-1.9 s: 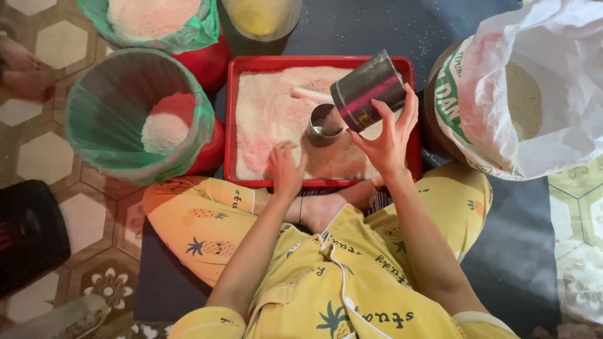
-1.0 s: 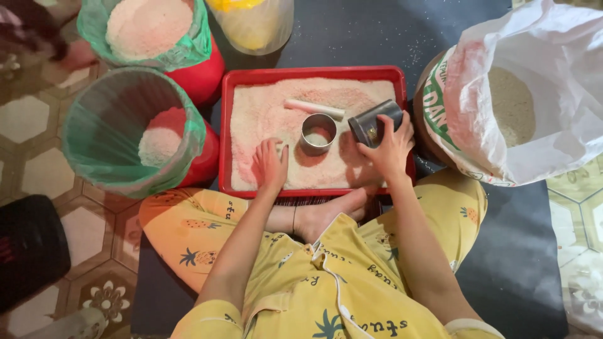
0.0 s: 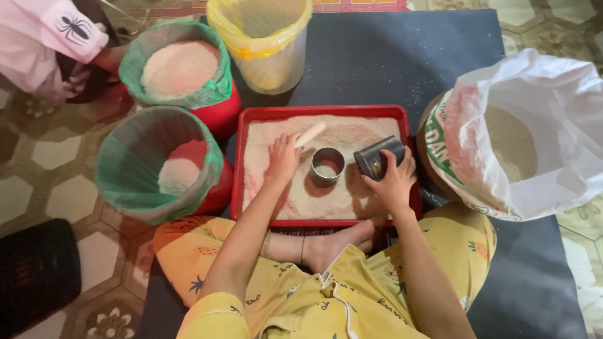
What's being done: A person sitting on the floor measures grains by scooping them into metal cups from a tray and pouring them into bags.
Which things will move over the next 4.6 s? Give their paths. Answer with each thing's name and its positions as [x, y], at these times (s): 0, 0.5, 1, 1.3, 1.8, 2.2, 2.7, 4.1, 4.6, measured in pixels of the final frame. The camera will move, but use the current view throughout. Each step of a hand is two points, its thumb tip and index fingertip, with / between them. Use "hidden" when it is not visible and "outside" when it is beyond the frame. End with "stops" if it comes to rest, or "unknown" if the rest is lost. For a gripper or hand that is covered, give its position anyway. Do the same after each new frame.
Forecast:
small shiny steel cup: [327, 167] [327, 167] [327, 167] [331, 165] [312, 158] [167, 195] [138, 198] [158, 156] [310, 153]
white leveling tube: [307, 137] [338, 148] [330, 186] [328, 191] stops
left hand: [303, 149]/[301, 138] [329, 155]/[331, 145] [319, 191]/[323, 179] [340, 184]/[324, 148] [325, 176]/[299, 138] [199, 210]/[131, 185] [166, 211]/[109, 175] [180, 180]/[148, 124] [324, 171]/[300, 156]

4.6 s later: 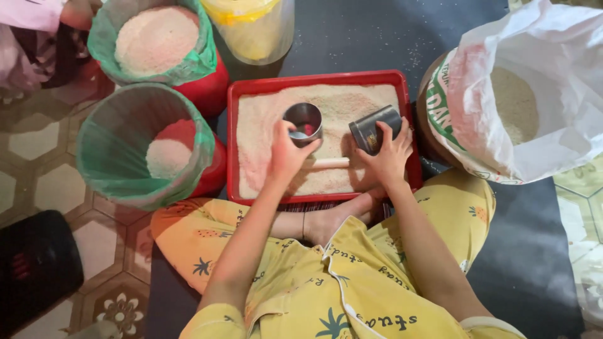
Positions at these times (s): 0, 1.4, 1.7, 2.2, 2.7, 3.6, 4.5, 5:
large dark metal cup: [377, 128] [357, 127] [377, 127] [378, 121] [351, 105] [367, 118] [380, 130] [380, 130]
small shiny steel cup: [302, 123] [312, 141] [307, 140] [316, 133] [316, 134] [316, 134] [316, 134] [321, 133]
left hand: [318, 142]/[293, 127] [329, 150]/[324, 147] [320, 142]/[314, 135] [329, 146]/[325, 146] [315, 169]/[311, 155] [312, 165]/[311, 153] [324, 162]/[324, 148] [334, 148]/[318, 114]
right hand: [355, 150]/[378, 123] [339, 151]/[365, 122] [355, 142]/[389, 121] [356, 142]/[390, 118] [332, 138]/[356, 112] [348, 149]/[368, 121] [360, 152]/[382, 125] [359, 151]/[382, 126]

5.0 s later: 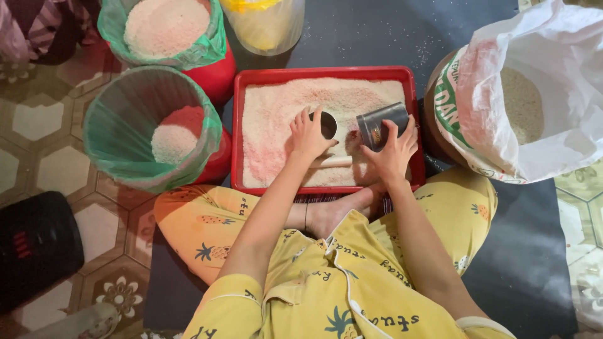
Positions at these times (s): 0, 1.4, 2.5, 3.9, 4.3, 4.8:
large dark metal cup: [383, 126] [381, 125] [343, 115] [316, 126] [304, 118] [302, 126]
small shiny steel cup: [323, 127] [138, 167] [293, 126] [382, 132] stops
left hand: [335, 143]/[320, 108] [159, 175]/[141, 133] [304, 131]/[274, 92] [304, 127]/[291, 128] [299, 115]/[294, 105] [325, 150]/[327, 136]
right hand: [360, 147]/[386, 122] [362, 148]/[381, 122] [324, 144]/[346, 109] [362, 137]/[397, 117] [358, 140]/[391, 119] [366, 131]/[398, 119]

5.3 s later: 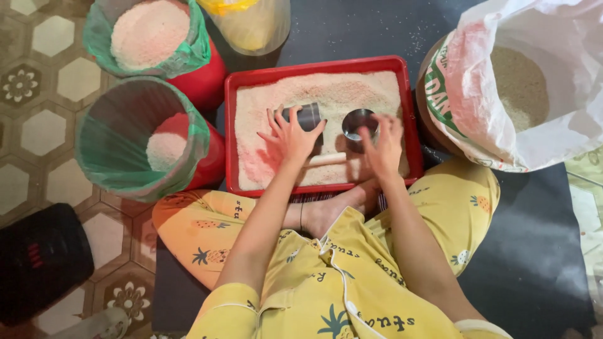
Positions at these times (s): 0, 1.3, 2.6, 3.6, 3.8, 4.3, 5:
large dark metal cup: [301, 124] [317, 129] [310, 84] [266, 127] [275, 133] stops
small shiny steel cup: [360, 129] [360, 127] [331, 120] stops
white leveling tube: [324, 159] [324, 159] [324, 159] [325, 133] [323, 102] [324, 133] [316, 156]
left hand: [325, 123]/[302, 109] [331, 128]/[301, 113] [325, 115]/[315, 70] [293, 138]/[267, 113] [300, 154]/[274, 127] stops
right hand: [359, 133]/[370, 120] [374, 128]/[372, 134] [327, 158]/[327, 144] [345, 137]/[343, 125] [343, 112]/[344, 98] [350, 140]/[347, 127] [320, 132]/[352, 98]

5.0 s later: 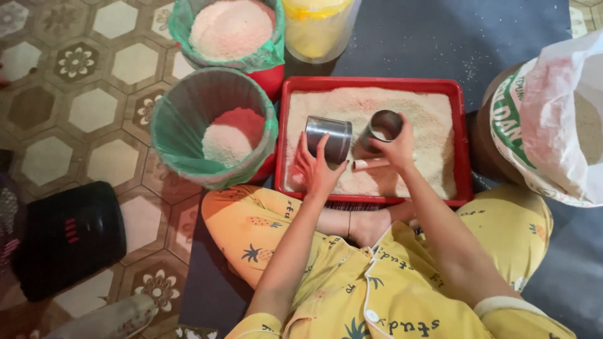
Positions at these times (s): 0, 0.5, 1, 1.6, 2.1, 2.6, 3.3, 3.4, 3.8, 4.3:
large dark metal cup: [328, 138] [330, 135] [331, 136] [331, 137] [332, 136] [350, 133] [328, 119] [329, 112] [350, 109] [368, 101]
small shiny steel cup: [381, 132] [388, 98] [262, 85] [308, 58] [447, 118] [401, 134] [401, 131] [384, 132] [374, 141] [374, 141]
left hand: [348, 164]/[329, 133] [349, 161]/[330, 129] [349, 160]/[331, 131] [351, 162]/[330, 131] [351, 155]/[330, 124] [374, 152]/[348, 121] [335, 122]/[304, 110] [339, 119]/[305, 103] [365, 140]/[350, 95] [364, 138]/[388, 103]
right hand: [366, 141]/[401, 112] [380, 111]/[404, 65] [265, 72]/[236, 52] [289, 87]/[275, 73] [430, 121]/[445, 126] [409, 136]/[413, 149] [384, 142]/[399, 141] [373, 147]/[386, 145] [363, 167]/[379, 151] [375, 170]/[378, 160]

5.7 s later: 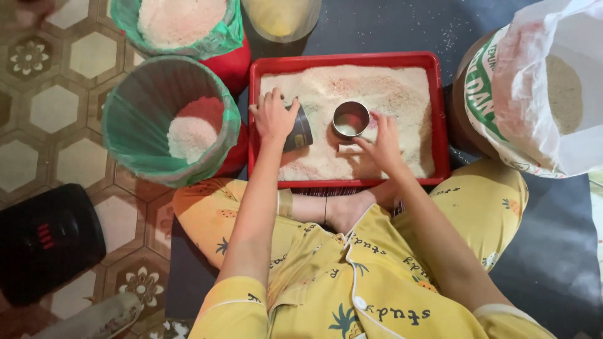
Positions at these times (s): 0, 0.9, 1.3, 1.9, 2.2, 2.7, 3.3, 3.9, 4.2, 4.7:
large dark metal cup: [294, 127] [292, 119] [294, 121] [295, 121] [291, 118] [293, 113] [308, 101] [307, 86] [334, 72] [322, 77]
small shiny steel cup: [350, 121] [311, 50] [152, 29] [279, 36] [387, 91] [363, 105] [368, 103] [355, 112] [360, 109] [360, 109]
white leveling tube: [352, 149] [352, 149] [352, 149] [352, 149] [352, 149] [352, 149] [352, 149] [352, 149] [365, 141] [368, 138]
left hand: [295, 99]/[281, 99] [287, 89]/[275, 87] [287, 91]/[277, 89] [288, 95]/[281, 96] [304, 108]/[277, 102] [321, 119]/[293, 100] [295, 94]/[281, 92] [330, 96]/[302, 66] [352, 99]/[350, 66] [343, 102]/[333, 72]
right hand: [351, 142]/[368, 113] [304, 82]/[332, 19] [170, 29]/[115, 6] [271, 60]/[255, 38] [381, 99]/[395, 95] [366, 107]/[369, 117] [378, 106]/[377, 114] [352, 139]/[362, 123] [364, 151]/[368, 139] [370, 148]/[370, 134]

